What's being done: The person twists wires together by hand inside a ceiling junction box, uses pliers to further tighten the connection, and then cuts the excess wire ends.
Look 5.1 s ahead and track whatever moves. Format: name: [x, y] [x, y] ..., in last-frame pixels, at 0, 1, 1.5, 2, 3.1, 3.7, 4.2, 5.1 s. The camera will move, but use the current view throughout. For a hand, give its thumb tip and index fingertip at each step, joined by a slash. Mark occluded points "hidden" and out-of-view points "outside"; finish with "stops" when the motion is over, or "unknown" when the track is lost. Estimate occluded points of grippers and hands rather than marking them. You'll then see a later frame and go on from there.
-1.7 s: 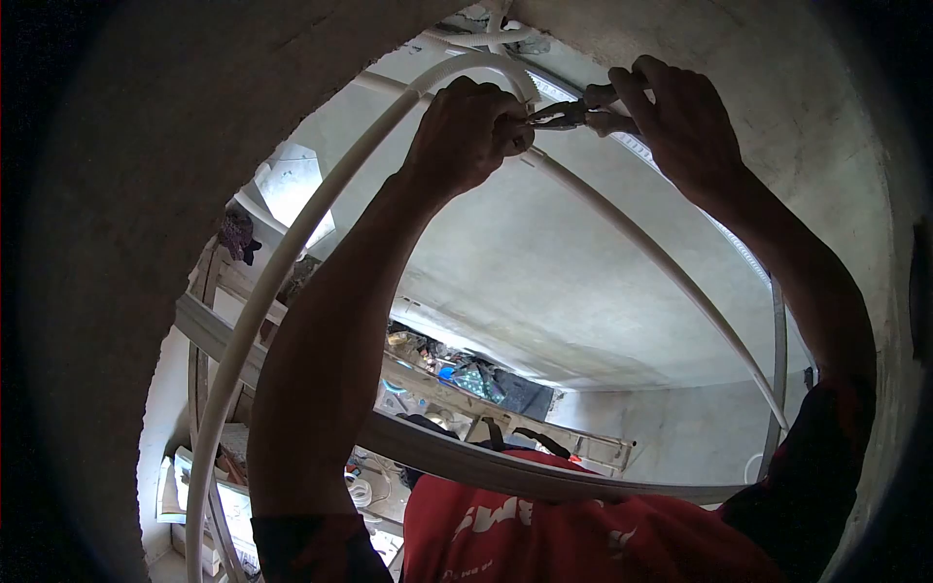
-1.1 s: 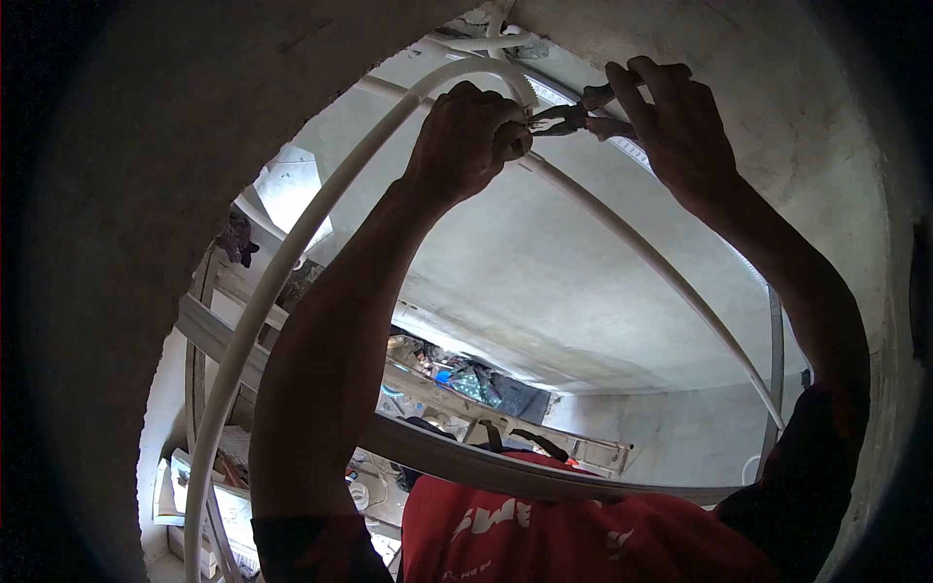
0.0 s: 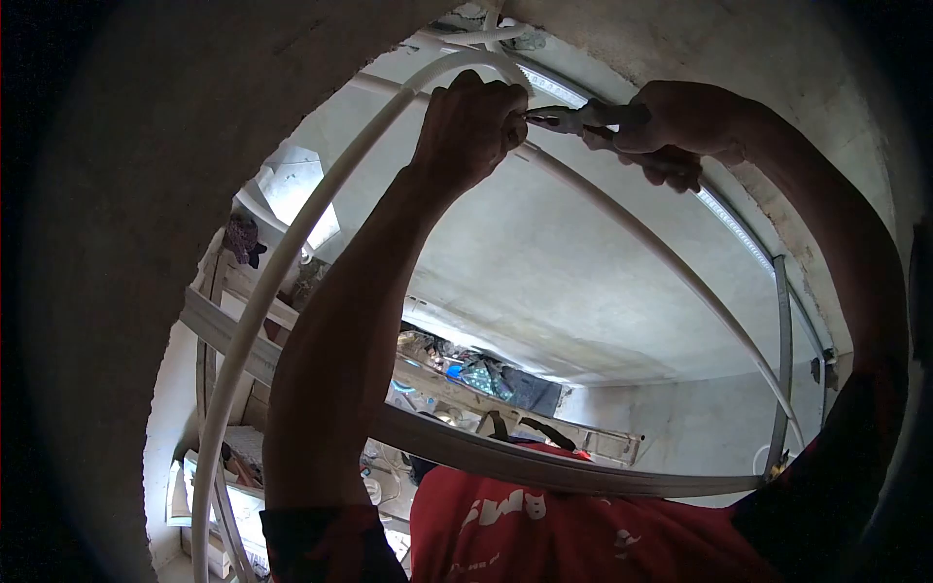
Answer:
metal pliers: [586, 121] [593, 113] [591, 113] [591, 124] [593, 102] [583, 98] [583, 95] [585, 119]
right hand: [616, 147]/[634, 160] [631, 121]/[630, 76] [615, 119]/[636, 89] [625, 135]/[643, 123] [635, 106]/[627, 75] [611, 101]/[601, 61] [595, 97]/[609, 62] [626, 156]/[620, 155]

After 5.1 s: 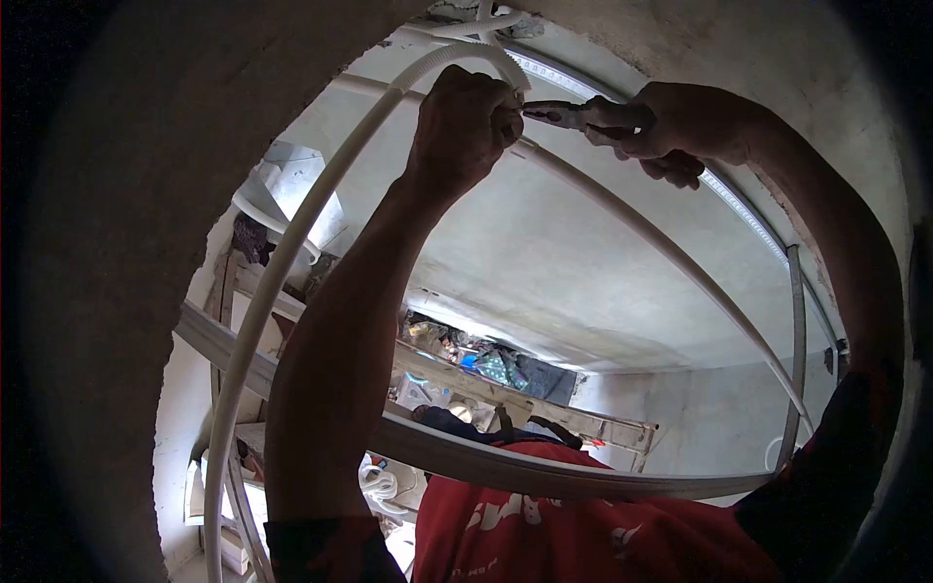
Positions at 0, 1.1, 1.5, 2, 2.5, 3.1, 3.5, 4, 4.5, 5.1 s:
metal pliers: [586, 117] [585, 106] [585, 104] [584, 94] [585, 89] [588, 104] [598, 108] [649, 131] [562, 175] [532, 144]
right hand: [630, 155]/[624, 153] [624, 110]/[618, 67] [621, 101]/[618, 65] [619, 82]/[618, 57] [626, 75]/[624, 49] [646, 104]/[647, 83] [648, 131]/[653, 115] [653, 163]/[636, 162] [571, 218]/[523, 198] [546, 178]/[490, 164]

